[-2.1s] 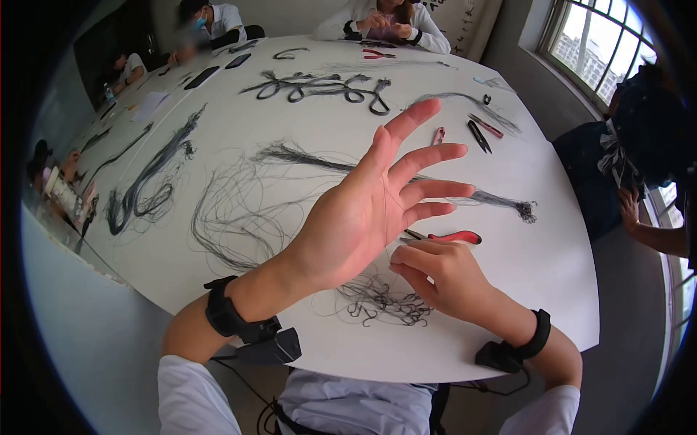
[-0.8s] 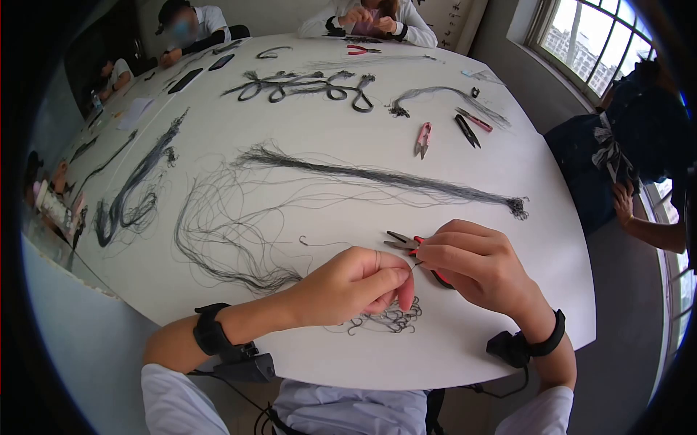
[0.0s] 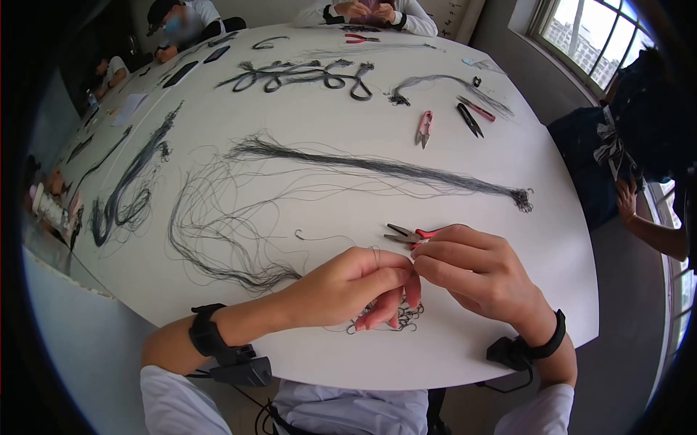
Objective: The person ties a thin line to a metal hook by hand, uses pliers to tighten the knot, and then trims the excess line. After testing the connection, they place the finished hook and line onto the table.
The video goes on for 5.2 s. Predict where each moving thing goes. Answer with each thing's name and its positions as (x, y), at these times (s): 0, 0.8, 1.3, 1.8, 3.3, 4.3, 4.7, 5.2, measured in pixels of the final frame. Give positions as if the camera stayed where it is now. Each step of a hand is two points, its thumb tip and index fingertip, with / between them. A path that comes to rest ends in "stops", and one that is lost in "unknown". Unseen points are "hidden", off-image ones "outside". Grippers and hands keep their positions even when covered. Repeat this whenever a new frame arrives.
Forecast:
red-handled pliers: (423, 238) (423, 238) (423, 238) (423, 238) (423, 238) (423, 238) (423, 240) (442, 226)
metal hook with thin line: (413, 264) (429, 238) (352, 322) (421, 262) (367, 334) (411, 248) (397, 237) (382, 213)
left hand: (404, 273)/(410, 304) (317, 110)/(443, 102) (337, 63)/(406, 59) (410, 262)/(415, 302) (397, 201)/(404, 238) (398, 258)/(397, 273) (390, 241)/(382, 265) (375, 219)/(367, 248)
right hand: (433, 276)/(424, 263) (440, 231)/(439, 231) (372, 314)/(367, 307) (443, 293)/(434, 278) (381, 338)/(374, 334) (427, 259)/(427, 251) (426, 252)/(431, 232) (438, 240)/(454, 238)

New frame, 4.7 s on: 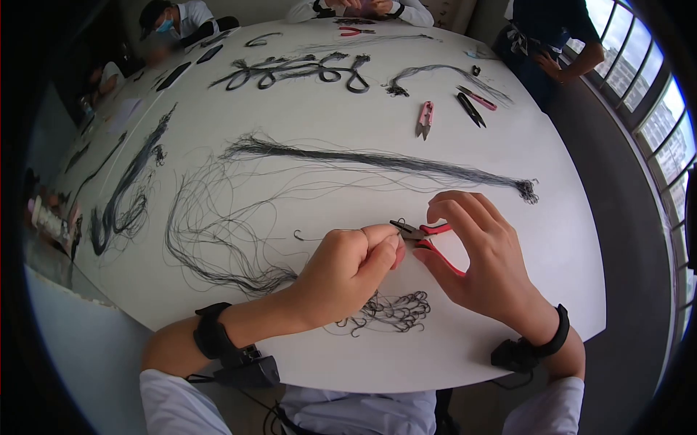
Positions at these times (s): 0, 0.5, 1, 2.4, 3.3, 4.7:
red-handled pliers: (428, 236) (447, 219) (433, 234) (429, 243) (423, 232) (431, 224)
metal hook with thin line: (401, 234) (384, 209) (399, 228) (400, 224) (396, 217) (400, 214)
left hand: (393, 239)/(385, 264) (377, 215)/(369, 247) (389, 237)/(382, 269) (388, 238)/(391, 274) (389, 223)/(390, 256) (389, 222)/(384, 250)
right hand: (432, 249)/(436, 227) (444, 236)/(461, 232) (431, 253)/(456, 247) (426, 260)/(441, 234) (423, 252)/(429, 250) (432, 234)/(435, 247)

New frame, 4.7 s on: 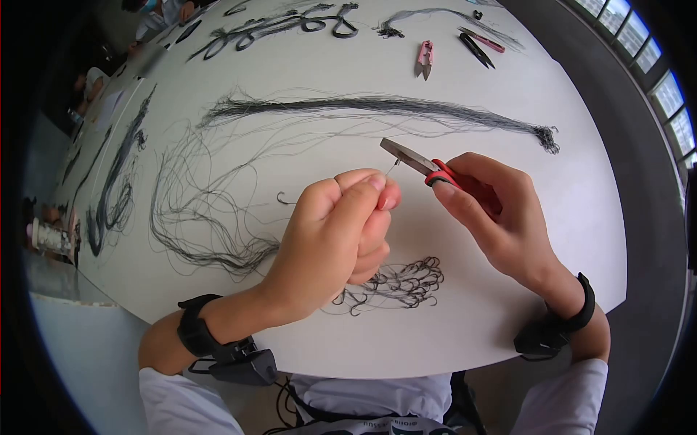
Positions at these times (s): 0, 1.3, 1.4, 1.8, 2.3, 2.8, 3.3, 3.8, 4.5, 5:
red-handled pliers: (439, 174) (423, 196) stops
metal hook with thin line: (396, 162) (430, 202) (434, 206) (451, 227) (445, 251) (439, 249) (443, 245) (445, 241) (522, 129) (548, 130)
left hand: (381, 173)/(377, 211) (395, 197)/(357, 247) (397, 202)/(359, 251) (416, 225)/(397, 280) (408, 247)/(429, 240) (403, 248)/(422, 247) (416, 257)/(427, 247) (407, 242)/(419, 240) (233, 67)/(286, 57) (223, 68)/(276, 70)
right hand: (441, 187)/(445, 204) (433, 219)/(442, 173) (441, 220)/(445, 173) (467, 237)/(455, 239) (463, 254)/(447, 260) (460, 259)/(462, 253) (460, 259)/(459, 256) (464, 242)/(462, 267) (524, 128)/(522, 139) (551, 129)/(553, 141)

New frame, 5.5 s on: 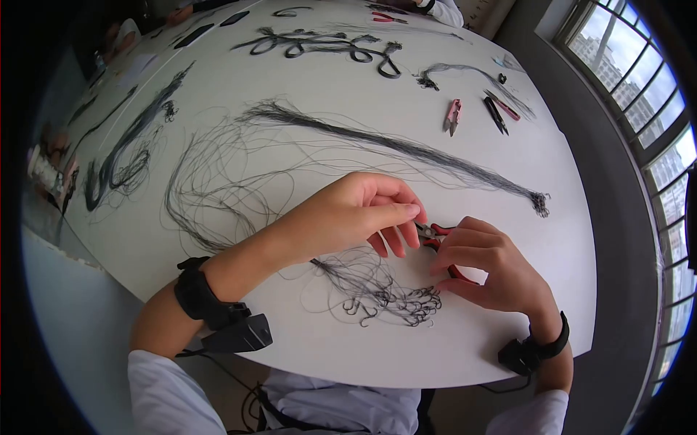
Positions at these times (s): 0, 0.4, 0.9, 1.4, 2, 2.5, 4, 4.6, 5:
metal hook with thin line: hidden (428, 291) (430, 278) (443, 255) (534, 273) (447, 275) (609, 233) (516, 163) (478, 266)
left hand: (414, 209)/(422, 225) (425, 246)/(427, 251) (420, 287)/(418, 279) (434, 271)/(430, 271) (463, 290)/(448, 321) (392, 98)/(465, 104) (444, 168)/(467, 302) (491, 132)/(518, 418) outside/(610, 37)
right hand: (443, 282)/(445, 274) (441, 290)/(444, 284) (442, 277)/(444, 269) (458, 255)/(455, 242) (541, 272)/(529, 273) (448, 275)/(442, 272) (643, 238)/(617, 240) (504, 161)/(498, 174) (421, 265)/(426, 256)

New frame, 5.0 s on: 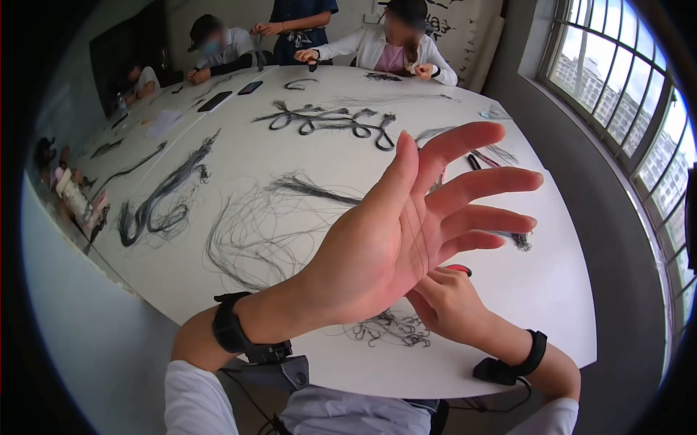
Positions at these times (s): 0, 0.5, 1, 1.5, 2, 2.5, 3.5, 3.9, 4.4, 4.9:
metal hook with thin line: (426, 276) (387, 303) (392, 308) (400, 296) (436, 276) (441, 275) (436, 292) (431, 294) (432, 296) (431, 300)
left hand: (395, 127)/(485, 120) (479, 141)/(497, 168) (468, 138)/(501, 155) (460, 198)/(465, 223) (427, 161)/(463, 176) (438, 251)/(430, 294) (427, 294)/(421, 320) (425, 295)/(416, 320) (422, 297)/(418, 325) (425, 298)/(420, 328)
right hand: (405, 291)/(407, 283) (392, 302)/(377, 308) (387, 306)/(379, 322) (404, 298)/(402, 306) (444, 290)/(444, 286) (465, 291)/(456, 276) (448, 294)/(447, 285) (444, 295)/(443, 292) (441, 295)/(441, 293) (440, 302)/(440, 297)

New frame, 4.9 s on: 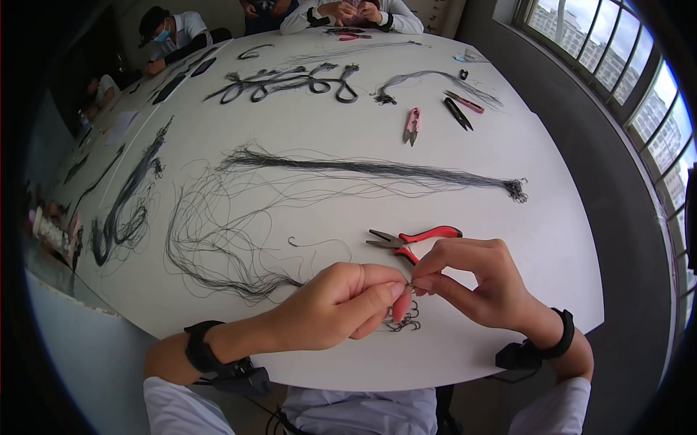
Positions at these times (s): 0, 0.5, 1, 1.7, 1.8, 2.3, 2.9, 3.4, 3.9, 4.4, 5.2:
red-handled pliers: (408, 245) (408, 245) (408, 245) (409, 238) (425, 216) (407, 230) (409, 239) (408, 239) (416, 225) (408, 235) (406, 239)
metal hook with thin line: (411, 285) (402, 272) (397, 268) (368, 219) (365, 217) (368, 224) (377, 230) stops
left hand: (401, 285)/(399, 322) (393, 278)/(394, 310) (389, 273)/(392, 306) (359, 230)/(368, 257) (355, 227)/(368, 253) (359, 232)/(372, 257) (364, 234)/(373, 266) (363, 236)/(375, 257) (364, 234)/(378, 248) (361, 232)/(382, 238) (366, 234)/(385, 245)
right hand: (423, 285)/(422, 281) (422, 271)/(418, 268) (419, 273)/(415, 266) (422, 259)/(429, 247) (427, 247)/(434, 235) (412, 256)/(421, 244) (408, 260)/(424, 255) (410, 257)/(423, 250) (412, 254)/(424, 244) (410, 261)/(427, 246) (406, 259)/(416, 228)

